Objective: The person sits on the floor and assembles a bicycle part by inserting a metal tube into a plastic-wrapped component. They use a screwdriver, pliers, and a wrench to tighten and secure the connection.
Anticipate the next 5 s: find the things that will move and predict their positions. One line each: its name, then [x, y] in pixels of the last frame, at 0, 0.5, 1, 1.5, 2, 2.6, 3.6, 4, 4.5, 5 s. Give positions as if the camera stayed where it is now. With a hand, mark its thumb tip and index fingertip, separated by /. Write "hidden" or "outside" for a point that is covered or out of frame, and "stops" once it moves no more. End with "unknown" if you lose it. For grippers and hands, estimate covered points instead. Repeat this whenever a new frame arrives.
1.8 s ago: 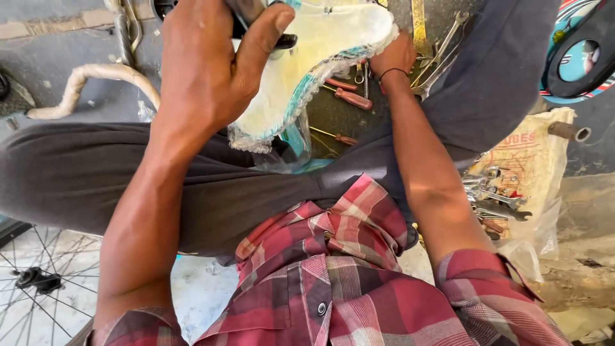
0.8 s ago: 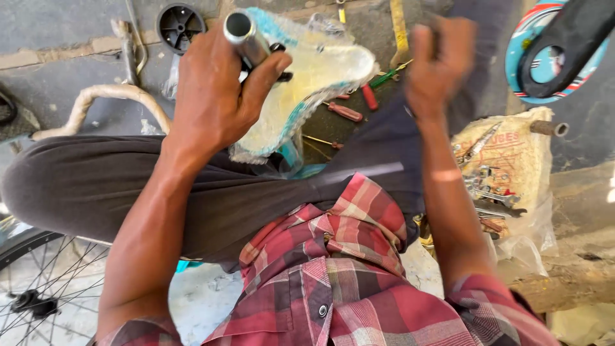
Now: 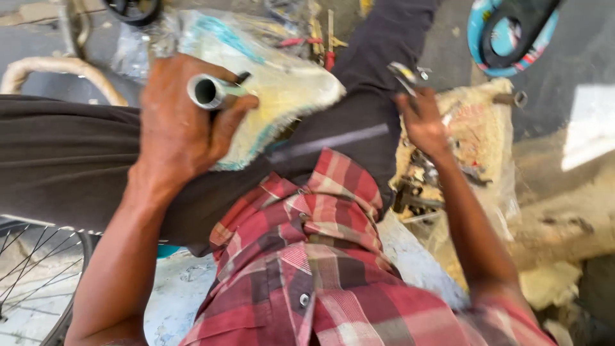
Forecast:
bubble-wrapped bicycle saddle with metal post and backrest: [264, 86] [279, 91] [276, 92] [248, 109] [260, 104] [263, 113] [253, 111] [254, 113] [256, 113] [258, 120]
silver groove-joint pliers: [407, 81] [450, 81] [456, 89] [449, 101] [336, 174] [331, 187] [354, 168] [333, 191] [330, 182] [325, 196]
left hand: [254, 101]/[227, 85] [264, 100]/[236, 82] [260, 104]/[234, 85] [260, 138]/[232, 113] [279, 159]/[253, 122] [270, 171]/[258, 133] [258, 153]/[237, 122] [263, 161]/[245, 130] [266, 168]/[253, 133] [265, 179]/[258, 141]
right hand: [409, 94]/[415, 92] [447, 85]/[429, 82] [449, 101]/[437, 90] [419, 132]/[420, 138] [337, 184]/[340, 204] [318, 215]/[340, 223] [371, 226]/[356, 204] [361, 229]/[354, 224] [359, 214]/[351, 214] [337, 248]/[354, 237]

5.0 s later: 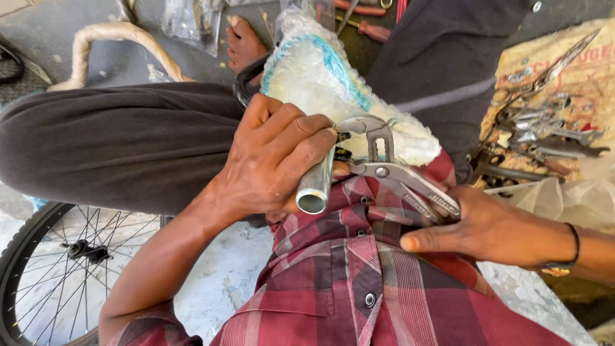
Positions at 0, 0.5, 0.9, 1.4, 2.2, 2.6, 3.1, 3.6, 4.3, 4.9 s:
bubble-wrapped bicycle saddle with metal post and backrest: [332, 106] [337, 85] [360, 61] [422, 89] [391, 98] [372, 90] [388, 73] [396, 71] stops
silver groove-joint pliers: [404, 179] [536, 53] hidden hidden hidden hidden hidden hidden hidden hidden
small metal bolt: hidden hidden hidden hidden [417, 102] [414, 128] [408, 115] stops
left hand: [340, 178]/[332, 133] [336, 133]/[309, 96] [349, 109]/[314, 78] [411, 138]/[399, 101] [392, 166]/[403, 127] [395, 163]/[403, 122] [387, 150]/[387, 109] [395, 149]/[393, 106] [400, 148]/[394, 105] [401, 146]/[392, 103]
right hand: [417, 243]/[437, 227] [554, 122]/[538, 126] [519, 18]/[530, 15] outside [418, 95]/[407, 77] [429, 120]/[409, 108] [419, 139]/[424, 130] [414, 131]/[427, 132] [416, 126]/[433, 135] [417, 133]/[426, 122]

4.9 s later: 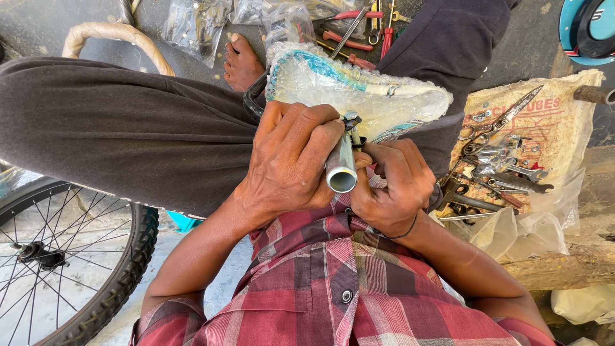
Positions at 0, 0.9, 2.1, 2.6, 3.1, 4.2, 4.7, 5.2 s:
bubble-wrapped bicycle saddle with metal post and backrest: [346, 96] [354, 54] [333, 21] [322, 55] [308, 68] [305, 72] [312, 59] [309, 73]
small metal bolt: [355, 135] [336, 27] hidden hidden hidden hidden hidden hidden
left hand: [347, 162]/[340, 123] [326, 61]/[316, 23] outside outside outside outside outside outside
right hand: [363, 155]/[370, 145] [527, 73]/[546, 63] [575, 6]/[582, 4] outside outside [331, 18]/outside outside [332, 1]/outside

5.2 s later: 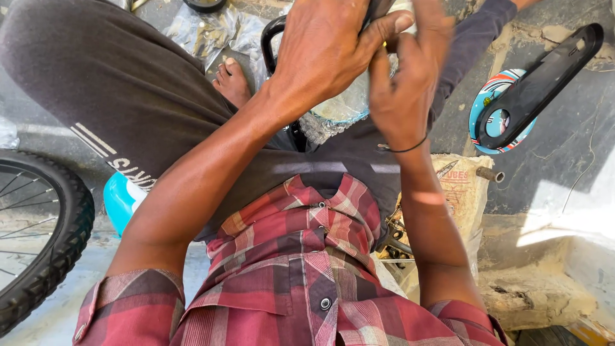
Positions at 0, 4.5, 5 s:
bubble-wrapped bicycle saddle with metal post and backrest: [348, 96] hidden [341, 81]
silver ring wrench: hidden [431, 28] [415, 46]
right hand: [378, 47]/[384, 38] [443, 46]/[441, 33] [427, 49]/[434, 34]

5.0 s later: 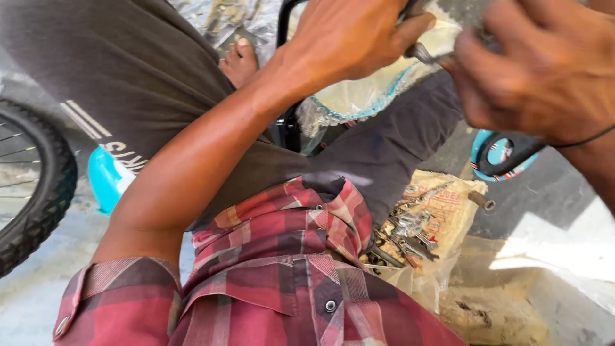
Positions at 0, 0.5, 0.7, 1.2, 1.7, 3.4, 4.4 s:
bubble-wrapped bicycle saddle with metal post and backrest: [370, 85] [365, 86] [363, 86] [360, 96] [372, 90] [327, 36] [344, 135]
silver ring wrench: [456, 62] [454, 60] [459, 38] [502, 26] [457, 58] [532, 135] [440, 65]
right hand: [467, 69]/[481, 55] [455, 75]/[462, 51] [468, 61]/[475, 42] [467, 58]/[478, 57] [462, 68]/[476, 58] [542, 132]/[531, 120] [440, 74]/[420, 89]

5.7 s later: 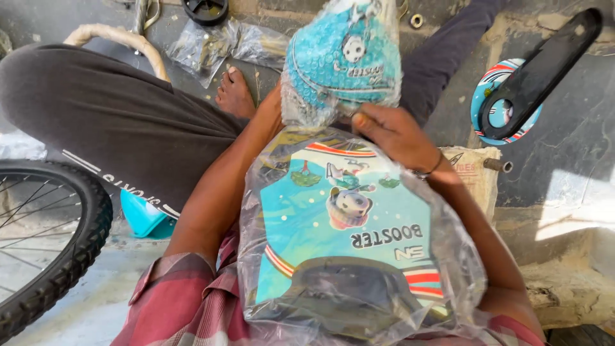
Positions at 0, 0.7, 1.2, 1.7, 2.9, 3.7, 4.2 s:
bubble-wrapped bicycle saddle with metal post and backrest: [341, 120] [338, 106] [338, 109] [343, 114] [337, 111] [334, 109] [343, 120]
silver ring wrench: [354, 111] [396, 101] [388, 110] [455, 61] [444, 36] [365, 111] [417, 70]
left hand: [317, 64]/[332, 67] [325, 57]/[345, 61] [322, 61]/[342, 66] [324, 69]/[341, 75] [330, 67]/[345, 67] [329, 68]/[342, 62] [340, 75]/[356, 75]
right hand: [365, 116]/[367, 126] [383, 112]/[384, 117] [367, 117]/[370, 109] [445, 65]/[426, 83] [433, 42]/[416, 57] [368, 127]/[356, 128] [410, 68]/[395, 90]

